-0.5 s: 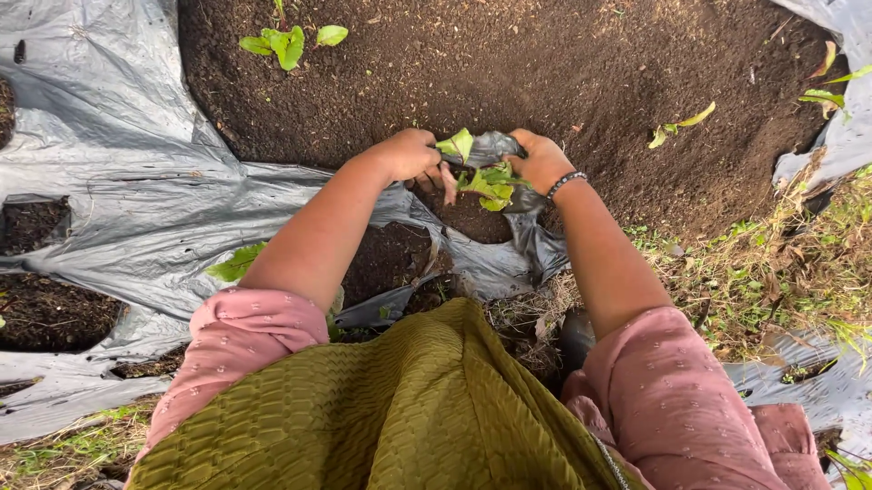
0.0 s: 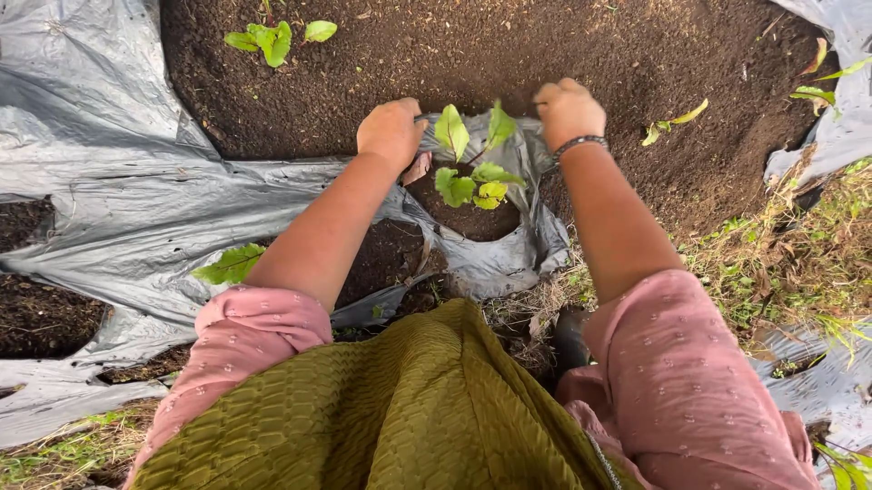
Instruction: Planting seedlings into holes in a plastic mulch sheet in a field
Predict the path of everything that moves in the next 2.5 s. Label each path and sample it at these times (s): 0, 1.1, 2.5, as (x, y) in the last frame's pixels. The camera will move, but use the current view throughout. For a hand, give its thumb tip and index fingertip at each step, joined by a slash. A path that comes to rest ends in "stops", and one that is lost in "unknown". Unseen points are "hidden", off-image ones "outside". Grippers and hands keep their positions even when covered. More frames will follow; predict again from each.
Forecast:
right hand: (542, 107)/(540, 104) (572, 116)/(566, 97) (564, 102)/(597, 95)

